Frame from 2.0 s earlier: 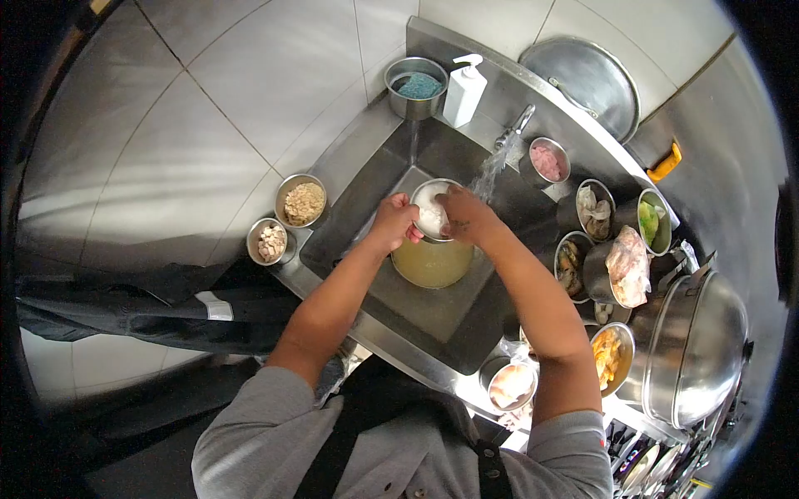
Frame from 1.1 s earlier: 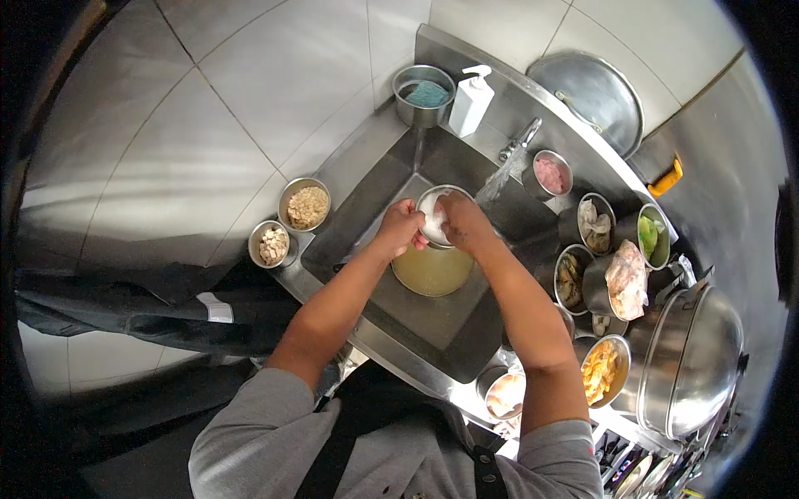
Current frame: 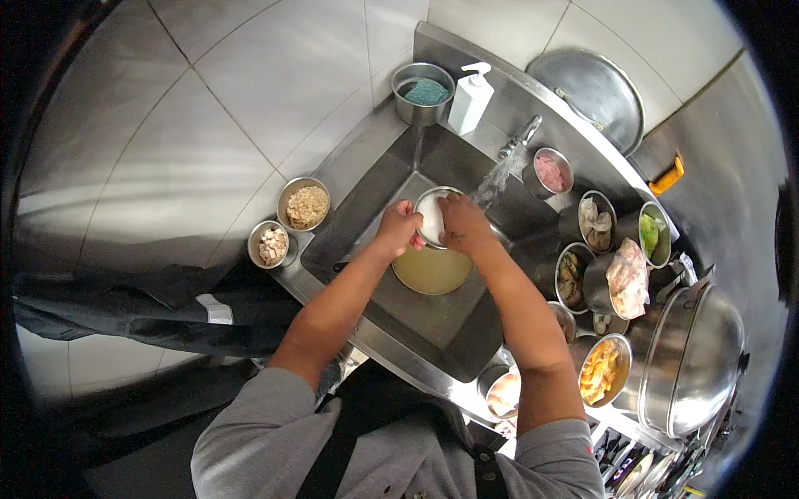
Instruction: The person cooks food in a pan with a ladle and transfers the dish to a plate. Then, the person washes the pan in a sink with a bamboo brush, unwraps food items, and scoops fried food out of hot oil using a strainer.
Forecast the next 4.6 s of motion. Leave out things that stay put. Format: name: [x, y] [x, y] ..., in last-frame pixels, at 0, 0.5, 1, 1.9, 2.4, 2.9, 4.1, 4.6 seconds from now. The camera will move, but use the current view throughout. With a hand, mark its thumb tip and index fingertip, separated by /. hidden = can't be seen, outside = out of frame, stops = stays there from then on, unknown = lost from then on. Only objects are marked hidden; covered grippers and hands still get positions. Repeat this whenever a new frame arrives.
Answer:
small steel cup of white slurry: [436, 216] [440, 218] [446, 221] [439, 216] [443, 215] [440, 213] [444, 194] [468, 176]
left hand: [422, 221]/[414, 218] [424, 222]/[417, 220] [428, 225]/[423, 222] [422, 219]/[414, 217] [428, 220]/[423, 218] [427, 218]/[423, 215] [423, 201]/[419, 198] [448, 181]/[442, 179]
right hand: [446, 236]/[443, 203] [449, 230]/[445, 217] [435, 235]/[431, 214] [448, 223]/[451, 205] [455, 235]/[459, 208] [446, 219]/[445, 195] [507, 156]/[504, 151] [508, 157]/[505, 154]

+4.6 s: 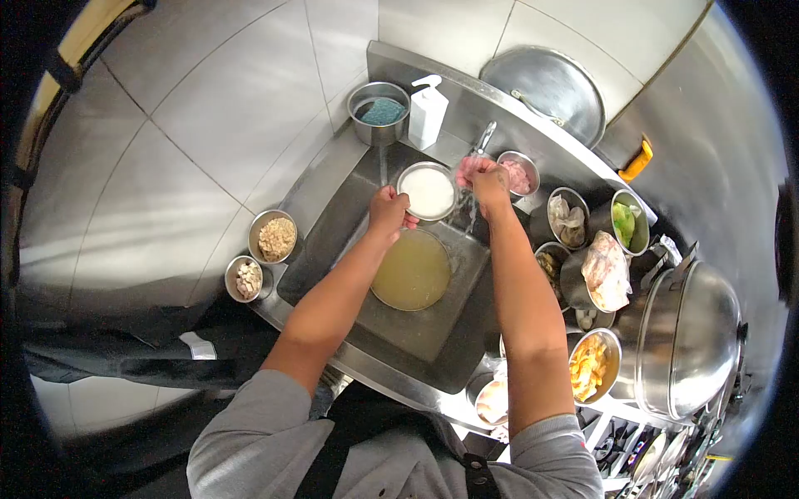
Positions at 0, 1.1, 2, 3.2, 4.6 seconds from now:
small steel cup of white slurry: [427, 192] [428, 200] [381, 251] [418, 367] [624, 493]
left hand: [408, 200]/[402, 198] [408, 207]/[403, 205] [358, 262]/[349, 261] [387, 387]/[380, 391] [619, 495]/[620, 494]
right hand: [466, 168]/[463, 165] [479, 174]/[474, 177] [463, 199]/[465, 195] [552, 498]/outside outside

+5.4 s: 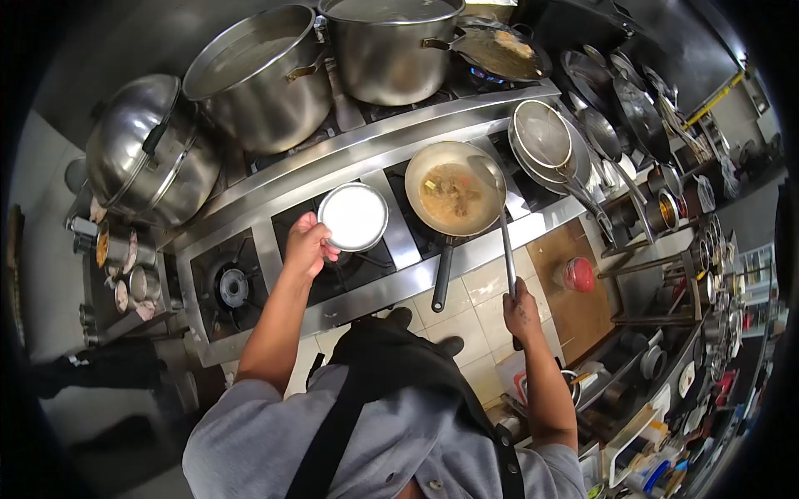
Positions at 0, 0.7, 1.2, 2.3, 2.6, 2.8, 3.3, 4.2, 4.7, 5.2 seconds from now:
small steel cup of white slurry: [353, 217] [382, 228] [377, 205] [288, 264] [280, 276] [283, 279] [307, 271] [381, 241] [379, 235] [381, 228]
long-handled steel ladle: [506, 237] [496, 261] [516, 217] [271, 64] [267, 65] [272, 55] [356, 16] [508, 236] [487, 242] [494, 262]
left hand: [329, 228]/[320, 228] [361, 243]/[351, 244] [354, 223]/[347, 226] [278, 287]/[269, 294] [273, 299]/[263, 305] [274, 302]/[266, 309] [295, 294]/[286, 301] [359, 259]/[350, 261] [358, 251]/[350, 254] [360, 244]/[351, 246]
right hand: [507, 295]/[512, 283] [531, 326]/[532, 304] [535, 302]/[533, 289] [274, 79]/[276, 81] [263, 66]/[265, 72] [265, 46]/[262, 57] outside/[331, 9] [522, 291]/[516, 279] [508, 295]/[501, 282] [522, 320]/[523, 295]

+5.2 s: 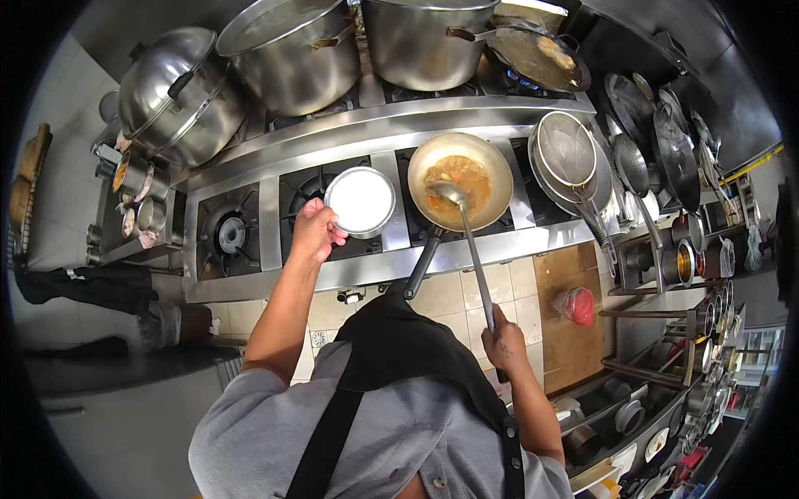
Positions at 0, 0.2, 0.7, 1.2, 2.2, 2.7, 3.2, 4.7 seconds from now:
small steel cup of white slurry: [360, 201] [359, 200] [360, 200] [364, 198] [382, 182] [420, 151] [452, 142] [364, 217]
long-handled steel ladle: [477, 264] [491, 242] [482, 247] [478, 244] [489, 250] [497, 248] [518, 244] [486, 248]
left hand: [336, 212]/[327, 212] [335, 210]/[327, 212] [336, 209]/[327, 211] [340, 207]/[330, 210] [357, 188]/[349, 188] [397, 152]/[392, 152] [433, 139]/[427, 138] [347, 228]/[342, 227]
right hand: [489, 331]/[497, 306] [492, 305]/[501, 281] [489, 305]/[498, 280] [488, 301]/[497, 276] [491, 316]/[498, 292] [488, 314]/[493, 289] [498, 315]/[507, 290] [489, 297]/[487, 280]

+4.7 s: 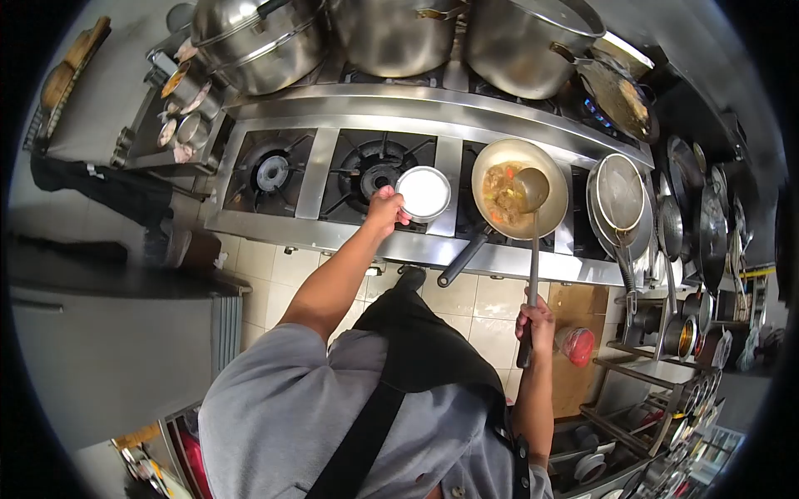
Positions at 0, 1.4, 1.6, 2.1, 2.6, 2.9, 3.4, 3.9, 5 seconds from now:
small steel cup of white slurry: [422, 193] [399, 227] stops
long-handled steel ladle: [534, 259] [541, 272] [548, 274] [552, 272] [537, 258] [531, 273] [530, 264] [523, 263] [534, 271]
left hand: [403, 198]/[399, 197] [392, 240]/[395, 222] [395, 243]/[402, 221] [398, 239]/[405, 218] [397, 237]/[402, 219] [398, 239]/[401, 222] [398, 237]/[398, 224] [391, 241]/[406, 221] [400, 234]/[406, 223]
right hand: [524, 308]/[525, 291] [528, 337]/[534, 314] [532, 339]/[539, 316] [535, 335]/[538, 314] [523, 310]/[525, 291] [520, 340]/[524, 316] [511, 326]/[521, 307] [508, 324]/[518, 299] [515, 335]/[523, 313]

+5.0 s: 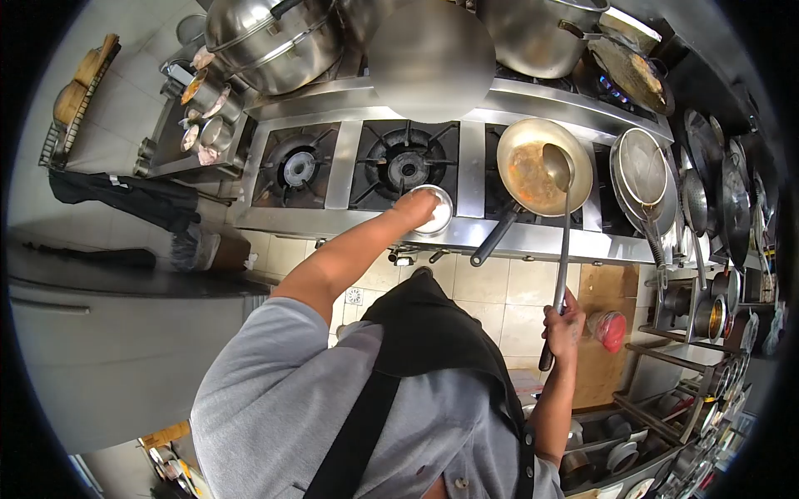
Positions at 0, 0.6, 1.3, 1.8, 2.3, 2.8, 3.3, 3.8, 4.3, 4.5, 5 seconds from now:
long-handled steel ladle: [566, 243] [559, 246] [569, 238] [571, 239] [573, 241] [560, 239] [502, 196] [483, 176] [529, 205] [539, 215] [565, 235]
left hand: [430, 217]/[436, 206] [430, 225]/[435, 209] [426, 213]/[433, 201] [429, 206]/[436, 201] [427, 205]/[435, 199] [440, 219]/[443, 202] [216, 151]/[206, 143] [211, 160]/[210, 154] [228, 162]/[221, 157] [312, 180]/[309, 175] [407, 219]/[400, 219]
right hand: [550, 309]/[557, 287] [549, 308]/[555, 287] [559, 306]/[566, 281] [564, 308]/[567, 285] [568, 309]/[572, 284] [557, 303]/[561, 280] [502, 263]/[500, 258] [467, 230]/[466, 233] [506, 245]/[510, 241] [517, 253]/[522, 246] [558, 285]/[561, 270]

